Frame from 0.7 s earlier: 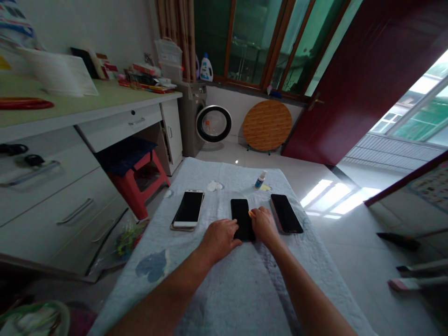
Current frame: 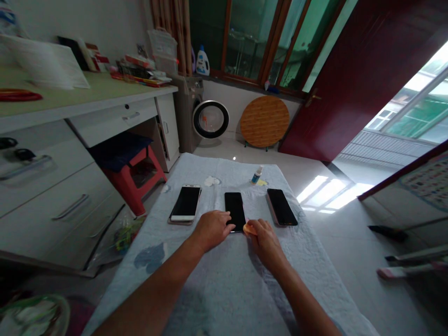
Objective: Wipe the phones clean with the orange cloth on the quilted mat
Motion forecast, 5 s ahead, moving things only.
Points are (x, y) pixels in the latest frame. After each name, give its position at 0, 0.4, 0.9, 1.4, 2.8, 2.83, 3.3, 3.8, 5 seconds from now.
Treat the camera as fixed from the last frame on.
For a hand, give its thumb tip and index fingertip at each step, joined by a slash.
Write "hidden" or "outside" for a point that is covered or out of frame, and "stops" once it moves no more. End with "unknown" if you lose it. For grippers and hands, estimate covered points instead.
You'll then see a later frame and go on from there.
orange cloth: (249, 229) (230, 228) (240, 225) (237, 193) (244, 212) (244, 213) (247, 214) (242, 214) (240, 212)
left hand: (232, 226)/(232, 219) (225, 222)/(232, 219) (229, 230)/(232, 219) (230, 233)/(233, 223) (234, 234)/(232, 213) (235, 235)/(232, 213) (235, 233)/(232, 212) (232, 226)/(236, 197) (231, 237)/(227, 207)
right hand: (250, 232)/(245, 230) (232, 232)/(230, 235) (242, 229)/(238, 231) (238, 194)/(236, 196) (248, 214)/(242, 214) (247, 214)/(241, 214) (246, 214)/(242, 215) (241, 215)/(236, 211) (244, 215)/(238, 214)

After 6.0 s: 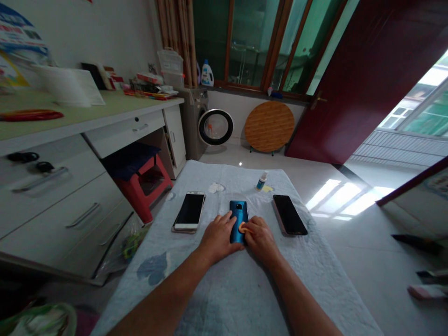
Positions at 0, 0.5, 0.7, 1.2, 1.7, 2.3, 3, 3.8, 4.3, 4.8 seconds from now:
orange cloth: (242, 228) (250, 226) (252, 233) (251, 225) (252, 230) (250, 225) (248, 216) (238, 196) (227, 200) (245, 199)
right hand: (248, 232)/(241, 232) (252, 226)/(249, 231) (254, 232)/(252, 239) (253, 225)/(251, 229) (252, 231)/(252, 237) (250, 224)/(249, 229) (249, 216)/(247, 220) (237, 196)/(237, 198) (226, 199)/(227, 200) (245, 198)/(246, 201)

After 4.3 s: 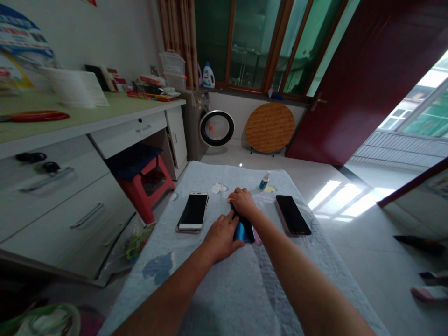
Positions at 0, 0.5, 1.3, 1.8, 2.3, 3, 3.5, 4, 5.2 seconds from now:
orange cloth: (230, 200) (248, 199) (253, 227) (255, 221) (243, 228) (253, 236) (235, 241) (236, 240) (248, 241)
left hand: (243, 243)/(242, 219) (243, 243)/(240, 216) (241, 238)/(238, 214) (241, 242)/(239, 213) (237, 239)/(239, 216) (233, 238)/(238, 216) (231, 229)/(238, 217) (234, 229)/(240, 218) (237, 232)/(241, 220)
right hand: (229, 199)/(230, 200) (248, 198)/(249, 201) (254, 227)/(255, 233) (255, 224)/(252, 224) (245, 231)/(240, 234) (255, 238)/(250, 241) (234, 236)/(233, 238) (237, 240)/(235, 242) (249, 237)/(246, 239)

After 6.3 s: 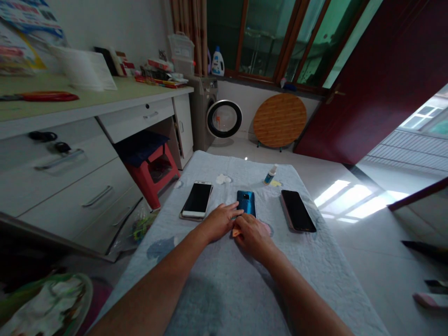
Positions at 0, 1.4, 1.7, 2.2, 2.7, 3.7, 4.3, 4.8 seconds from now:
orange cloth: (236, 232) (250, 192) (244, 193) (244, 224) (253, 195) (249, 189) (239, 187) (255, 192)
left hand: (238, 221)/(244, 212) (242, 233)/(245, 211) stops
right hand: (238, 230)/(236, 229) (251, 190)/(250, 194) (246, 194)/(243, 196) (247, 226)/(241, 229) (254, 194)/(252, 197) (252, 189)/(254, 191) (238, 188)/(240, 190) (255, 192)/(256, 196)

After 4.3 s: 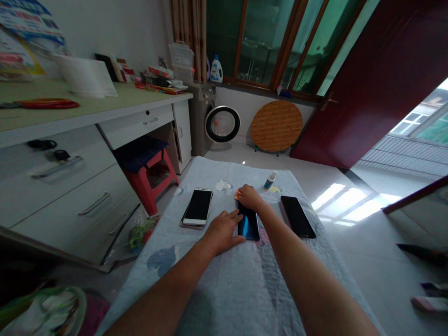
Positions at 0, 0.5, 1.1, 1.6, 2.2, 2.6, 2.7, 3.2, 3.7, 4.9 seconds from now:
orange cloth: (239, 193) (255, 199) (259, 232) (259, 242) (238, 241) (249, 223) (251, 215) (245, 199) (242, 223) (238, 200)
left hand: (243, 240)/(243, 217) (245, 240)/(243, 216) (244, 240)/(243, 216) (241, 227)/(244, 217) (235, 225)/(243, 217) (241, 241)/(243, 217) (242, 242)/(244, 217) (243, 241)/(244, 218) (241, 241)/(240, 207) (243, 241)/(245, 221)
right hand: (238, 195)/(240, 196) (255, 198)/(256, 202) (261, 230)/(261, 237) (262, 242)/(258, 243) (241, 239)/(238, 239) (249, 223)/(249, 226) (250, 215)/(251, 219) (246, 199)/(245, 201) (244, 225)/(239, 228) (239, 200)/(238, 203)

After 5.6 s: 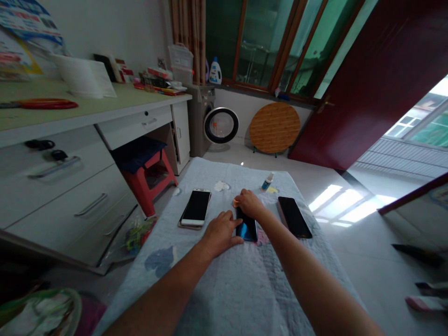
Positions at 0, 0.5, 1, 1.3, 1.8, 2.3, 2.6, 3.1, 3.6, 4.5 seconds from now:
orange cloth: (235, 203) (246, 196) (248, 208) (250, 217) (243, 199) (242, 212) (240, 222) (238, 241) (253, 245) (254, 208)
left hand: (244, 241)/(244, 222) (243, 242)/(243, 222) (243, 242)/(244, 222) (242, 242)/(244, 221) (242, 242)/(243, 223) (241, 241)/(239, 201) (239, 240)/(239, 203) (236, 240)/(244, 221) (234, 242)/(244, 220) (244, 243)/(246, 221)
right hand: (238, 203)/(236, 205) (247, 195)/(248, 199) unknown

